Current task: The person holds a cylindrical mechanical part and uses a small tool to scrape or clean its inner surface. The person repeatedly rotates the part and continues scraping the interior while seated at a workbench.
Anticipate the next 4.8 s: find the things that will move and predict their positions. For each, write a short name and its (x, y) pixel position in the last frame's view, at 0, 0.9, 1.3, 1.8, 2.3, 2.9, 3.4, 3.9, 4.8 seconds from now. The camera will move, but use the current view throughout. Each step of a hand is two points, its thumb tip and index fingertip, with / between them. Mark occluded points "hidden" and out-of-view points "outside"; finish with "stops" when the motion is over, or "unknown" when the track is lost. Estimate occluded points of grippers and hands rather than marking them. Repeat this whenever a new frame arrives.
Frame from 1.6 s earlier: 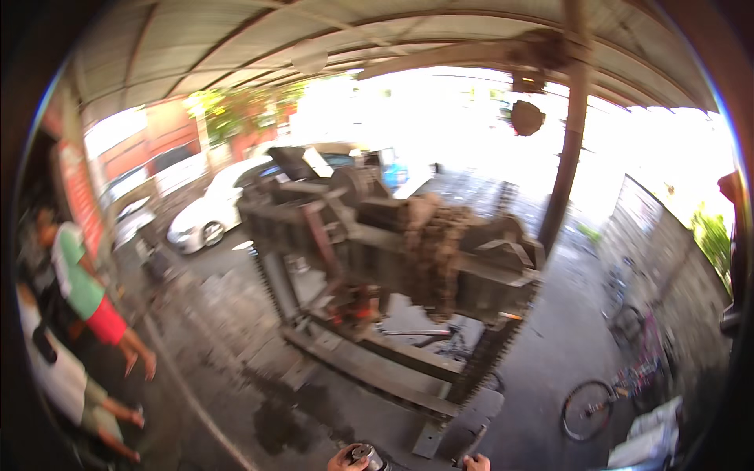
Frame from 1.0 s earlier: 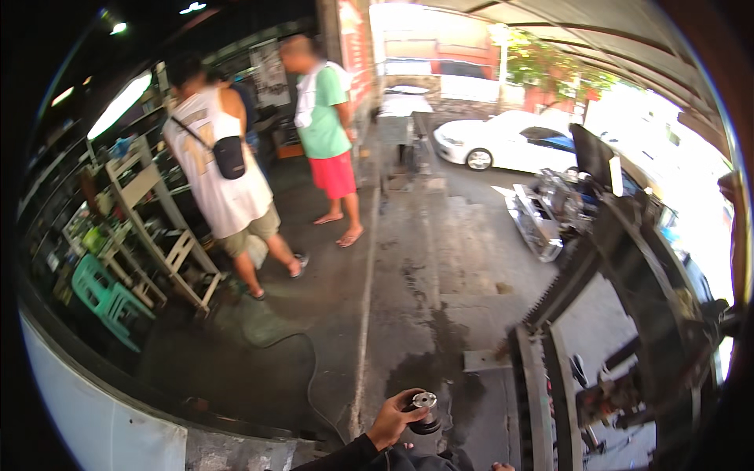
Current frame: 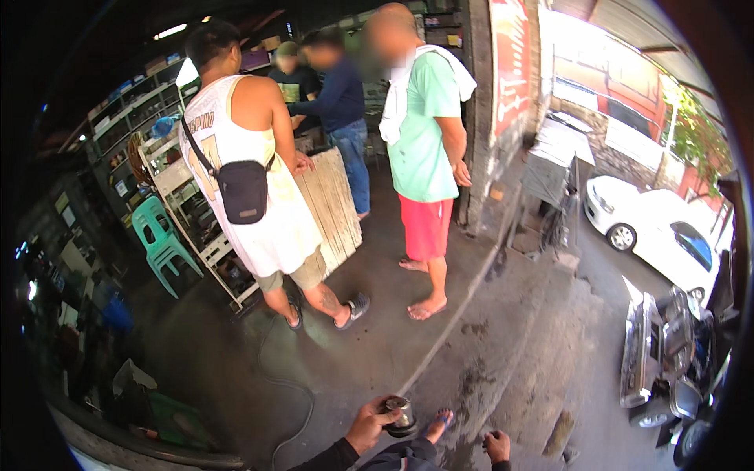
cylindrical metal part: (398, 416) (514, 238) (492, 192) (467, 137) (430, 100) (405, 98) (388, 102) (362, 103) (324, 106)
left hand: (399, 410)/(400, 399) (517, 232)/(512, 232) (492, 187)/(489, 189) (466, 132)/(460, 136) (430, 94)/(424, 101) (406, 92)/(404, 98) (391, 101)/(384, 104) (362, 101)/(356, 106) (324, 104)/(320, 107)
right hand: (487, 433)/(486, 438) (551, 290)/(552, 294) (527, 211)/(526, 216) (486, 159)/(484, 162) (463, 141)/(461, 143) (414, 96)/(414, 99) (381, 102)/(381, 103) (382, 120)/(383, 122) (372, 133)/(373, 134)

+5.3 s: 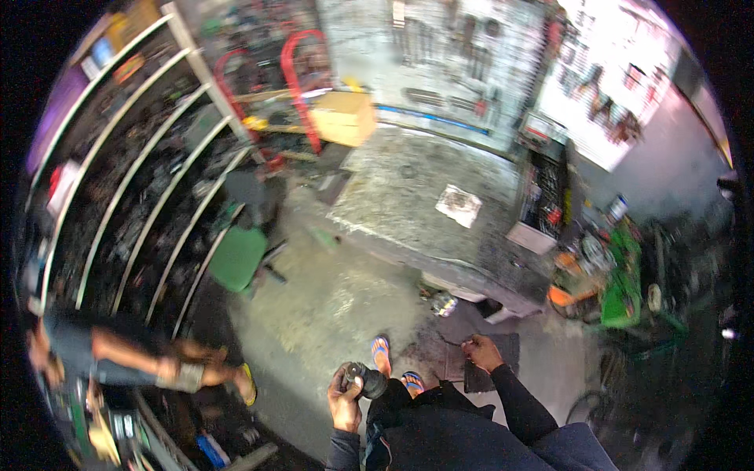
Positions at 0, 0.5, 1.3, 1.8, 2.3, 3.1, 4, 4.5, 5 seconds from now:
cylindrical metal part: (362, 380) (399, 291) (476, 291) (492, 285) (508, 276) stops
thin metal scraping tool: hidden (486, 257) (486, 257) (493, 256) (526, 296) (517, 287) (515, 286) (516, 288) (512, 280)
left hand: (359, 379)/(350, 364) (405, 293)/(402, 279) (477, 290)/(463, 280) (498, 291)/(487, 274) (511, 284)/(507, 268) (506, 282)/(505, 268) stops
right hand: (464, 345)/(468, 348) (498, 367)/(502, 369) (492, 288)/(495, 288) (491, 269)/(497, 267) (523, 299)/(525, 289) (519, 300)/(518, 286) stops

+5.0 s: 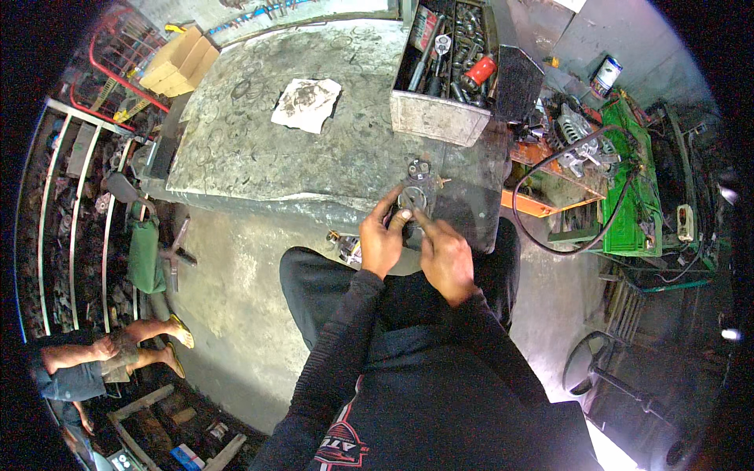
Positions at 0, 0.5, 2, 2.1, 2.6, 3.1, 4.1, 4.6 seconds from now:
thin metal scraping tool: (416, 210) (413, 204) (412, 206) (422, 226) (417, 216) (410, 199) (425, 215) (427, 220)
right hand: (427, 245)/(419, 214) (426, 240)/(418, 210) (424, 240)/(416, 213) (428, 246)/(420, 220) (427, 243)/(420, 219) (420, 229)/(414, 205) (434, 240)/(425, 213) (438, 245)/(429, 215)

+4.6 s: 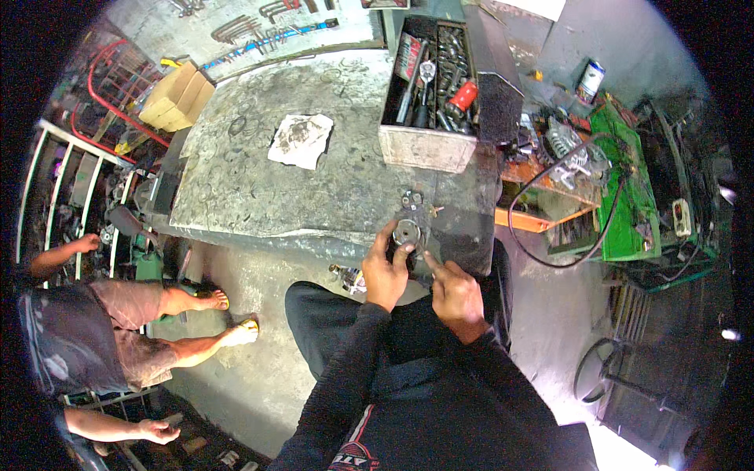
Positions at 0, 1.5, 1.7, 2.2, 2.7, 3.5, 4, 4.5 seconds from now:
thin metal scraping tool: (422, 248) (420, 242) (418, 244) (411, 238) (412, 237) (416, 244) (419, 250) (408, 234)

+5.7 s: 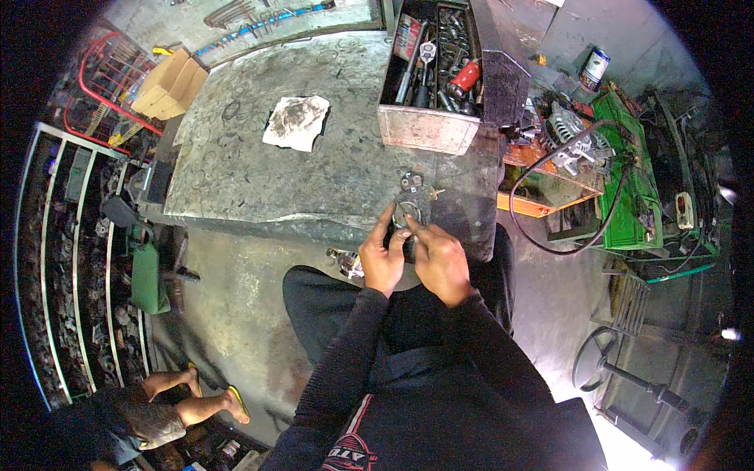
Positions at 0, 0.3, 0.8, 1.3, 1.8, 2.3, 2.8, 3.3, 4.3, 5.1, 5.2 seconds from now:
thin metal scraping tool: (406, 215) (407, 215) (409, 217) (417, 228) (411, 222) (408, 213) (416, 226) (411, 225) (417, 222) (424, 232) (414, 217)
right hand: (424, 246)/(411, 222) (425, 251)/(414, 226) (420, 244)/(411, 216) (426, 255)/(416, 230) (424, 253)/(413, 227) (423, 244)/(412, 218) (426, 252)/(415, 225) (425, 251)/(415, 226) (428, 248)/(417, 219) (434, 257)/(423, 227) (428, 248)/(417, 218)

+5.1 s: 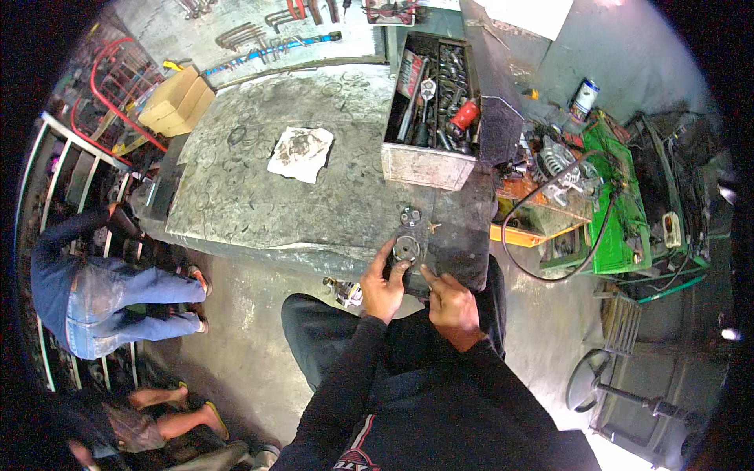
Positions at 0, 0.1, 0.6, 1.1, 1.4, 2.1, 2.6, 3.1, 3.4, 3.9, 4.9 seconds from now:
thin metal scraping tool: (421, 264) (411, 250) (418, 262) (410, 254) (415, 256) (421, 260) (441, 271) (423, 262) (416, 258) (420, 264) (421, 266)
right hand: (430, 288)/(419, 259) (424, 279)/(414, 251) (428, 286)/(418, 256) (424, 285)/(414, 256) (430, 290)/(420, 261) (432, 287)/(421, 259) (447, 298)/(443, 275) (432, 289)/(428, 263) (428, 286)/(421, 259) (434, 291)/(423, 261) (428, 296)/(421, 265)

